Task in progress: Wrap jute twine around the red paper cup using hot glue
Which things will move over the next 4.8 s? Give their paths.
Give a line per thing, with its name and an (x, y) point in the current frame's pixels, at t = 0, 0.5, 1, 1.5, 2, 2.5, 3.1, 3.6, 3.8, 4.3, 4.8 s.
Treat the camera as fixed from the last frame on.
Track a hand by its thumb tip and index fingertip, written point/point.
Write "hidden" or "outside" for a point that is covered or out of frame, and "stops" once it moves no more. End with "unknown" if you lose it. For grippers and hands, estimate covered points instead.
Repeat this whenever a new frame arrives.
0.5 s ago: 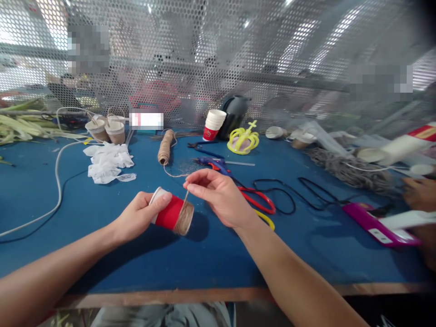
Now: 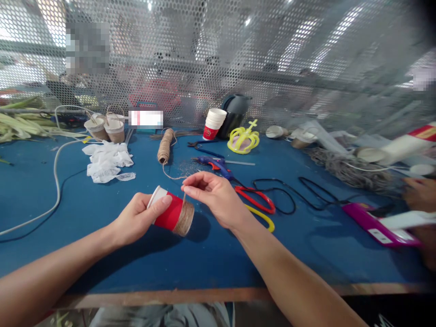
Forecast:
red paper cup partly wrapped in twine: (173, 213) (173, 212) (171, 210) (169, 209) (163, 200) (163, 198) (163, 198) (163, 196) (163, 197) (163, 196) (177, 223)
jute twine strand: (183, 186) (184, 188) (180, 185) (177, 183) (159, 175) (159, 175) (170, 173) (171, 174) (172, 174) (169, 174) (170, 191)
left hand: (171, 198)/(159, 223) (172, 197)/(160, 221) (168, 203)/(151, 225) (165, 209)/(153, 229) (154, 185)/(160, 204) (161, 177)/(167, 191) (171, 204)/(174, 206) (169, 202)/(171, 203) (169, 198)/(172, 194) (171, 203)/(169, 200) (180, 238)/(171, 237)
right hand: (183, 189)/(185, 184) (183, 187)/(185, 183) (181, 192)/(183, 188) (183, 190)/(174, 190) (172, 219)/(169, 180) (174, 220)/(169, 178) (181, 200)/(168, 180) (180, 212)/(169, 180) (179, 210)/(168, 179) (175, 213)/(165, 183) (179, 189)/(162, 184)

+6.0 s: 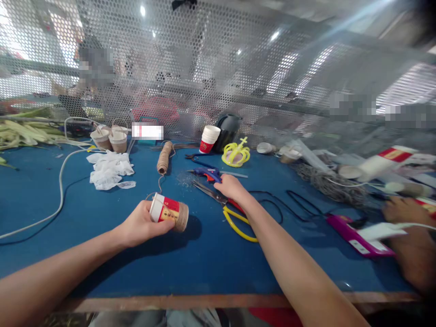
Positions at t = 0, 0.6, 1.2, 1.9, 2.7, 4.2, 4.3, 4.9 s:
blue hot glue gun: (211, 174) (216, 180) (211, 206) (212, 207) (215, 212) (215, 204) (214, 203) (215, 209)
left hand: (177, 226)/(173, 224) (173, 221)/(173, 219) (175, 214)/(176, 209) (174, 216)/(176, 212) (174, 219)/(175, 216) (172, 224)/(170, 224) (172, 224)/(169, 224) (174, 218)/(175, 214)
right hand: (215, 186)/(216, 185) (209, 193)/(205, 195) (211, 214)/(208, 222) (213, 214)/(206, 223) (218, 221)/(209, 228) (212, 213)/(224, 226) (210, 212)/(223, 225) (216, 215)/(210, 224)

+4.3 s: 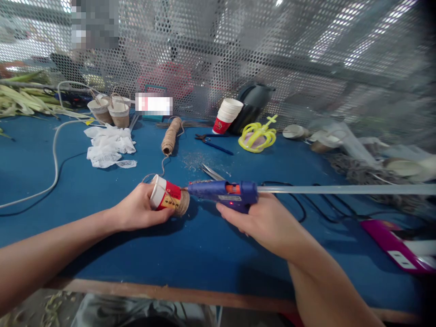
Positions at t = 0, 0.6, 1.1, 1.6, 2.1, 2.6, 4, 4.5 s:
red paper cup partly wrapped in twine: (170, 196) (169, 193) (169, 193) (170, 197) (170, 197) (168, 195) (172, 206) (171, 208)
blue hot glue gun: (226, 193) (227, 202) (228, 200) (224, 191) (222, 175) (225, 156) (231, 165) (231, 165)
jute twine strand: (163, 167) (163, 167) (163, 167) (163, 167) (163, 167) (163, 167) (181, 173) (181, 174)
left hand: (172, 211)/(170, 211) (175, 205)/(178, 200) (174, 207)/(176, 204) (173, 212)/(170, 210) (172, 211)/(171, 210) (171, 208)/(171, 207) (176, 216)/(174, 212) (175, 218)/(171, 217)
right hand: (220, 203)/(235, 221) (227, 209)/(217, 217) (227, 206)/(218, 217) (218, 201)/(225, 214) (213, 189)/(222, 194) (221, 156)/(230, 165) (181, 187)/(190, 190) (180, 187)/(189, 194)

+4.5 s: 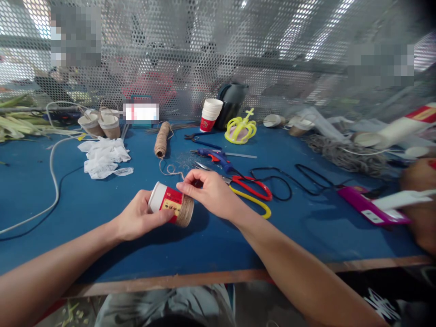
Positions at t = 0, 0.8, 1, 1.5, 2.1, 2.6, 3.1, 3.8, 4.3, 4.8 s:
left hand: (176, 213)/(173, 213) (173, 219)/(175, 219) (172, 221)/(175, 223) (175, 222)/(176, 224) (177, 213)/(176, 211) (179, 209)/(180, 205) (180, 214)/(179, 211) (180, 214)/(178, 214) (180, 214)/(178, 212) (183, 207)/(183, 203)
right hand: (177, 185)/(185, 190) (179, 183)/(188, 193) (180, 183)/(189, 194) (181, 181)/(189, 193) (184, 179)/(191, 189) (178, 189)/(182, 194) (179, 187)/(185, 194) (178, 191)/(184, 197) (180, 186)/(185, 194) (182, 183)/(188, 191)

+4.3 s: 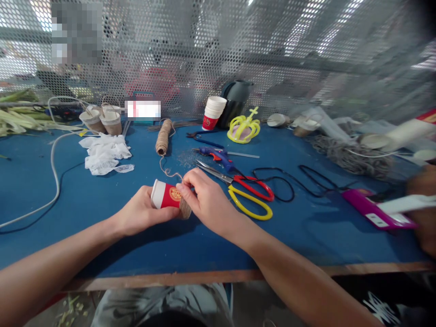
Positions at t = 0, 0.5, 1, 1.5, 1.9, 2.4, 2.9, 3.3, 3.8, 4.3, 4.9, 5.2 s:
red paper cup partly wrapped in twine: (170, 198) (174, 194) (176, 198) (179, 205) (183, 213) (185, 219) (177, 200) (176, 197) (170, 191) stops
blue hot glue gun: (220, 157) (220, 157) (220, 157) (220, 157) (220, 157) (220, 157) (217, 154) (215, 140) (217, 166) (220, 183) (220, 186) (219, 189)
jute twine strand: (174, 174) (177, 172) (170, 175) (160, 175) (171, 179) (144, 198) (146, 171) stops
left hand: (180, 212)/(178, 210) (183, 205)/(184, 201) (184, 209)/(182, 205) (185, 221)/(177, 220) (184, 230)/(181, 230) (186, 237)/(175, 239) (185, 214)/(179, 211) (182, 213)/(180, 207) (178, 203)/(175, 197) (178, 201)/(178, 195) stops
right hand: (181, 185)/(186, 193) (183, 181)/(189, 190) (181, 180)/(183, 187) (166, 163)/(159, 173) (168, 171)/(174, 178) (123, 190)/(124, 198) (222, 161)/(223, 162) (218, 158)/(217, 151) (212, 181)/(215, 186) (215, 192)/(213, 197) (216, 199)/(210, 198) (218, 198)/(213, 200)

